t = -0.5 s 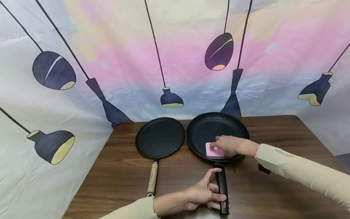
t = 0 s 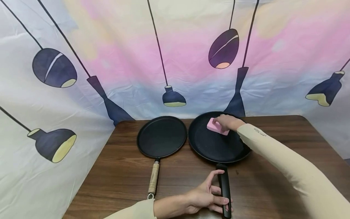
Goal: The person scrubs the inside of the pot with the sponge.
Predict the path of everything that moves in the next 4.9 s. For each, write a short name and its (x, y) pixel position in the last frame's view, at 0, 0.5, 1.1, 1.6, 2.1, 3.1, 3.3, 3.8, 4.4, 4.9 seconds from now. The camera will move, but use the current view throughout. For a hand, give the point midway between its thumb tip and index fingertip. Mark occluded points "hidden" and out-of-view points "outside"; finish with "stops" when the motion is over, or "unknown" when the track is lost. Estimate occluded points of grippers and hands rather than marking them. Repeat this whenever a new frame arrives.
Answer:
pink sponge: (218, 127) (214, 150) (211, 128) (208, 148) (205, 130) (205, 143) (200, 132) (207, 129) (209, 148) (213, 127)
right hand: (213, 128) (213, 153) (207, 129) (205, 148) (201, 135) (201, 145) (197, 135) (203, 132) (206, 151) (208, 129)

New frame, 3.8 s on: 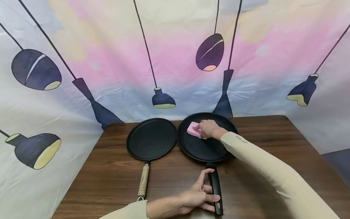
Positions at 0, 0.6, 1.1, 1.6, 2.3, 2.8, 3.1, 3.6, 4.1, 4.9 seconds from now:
pink sponge: (197, 130) (198, 148) (203, 127) (206, 150) (209, 128) (212, 145) (213, 129) (213, 131) (213, 146) (236, 121)
right hand: (193, 133) (195, 151) (198, 130) (205, 152) (205, 131) (211, 146) (210, 131) (211, 133) (209, 148) (233, 122)

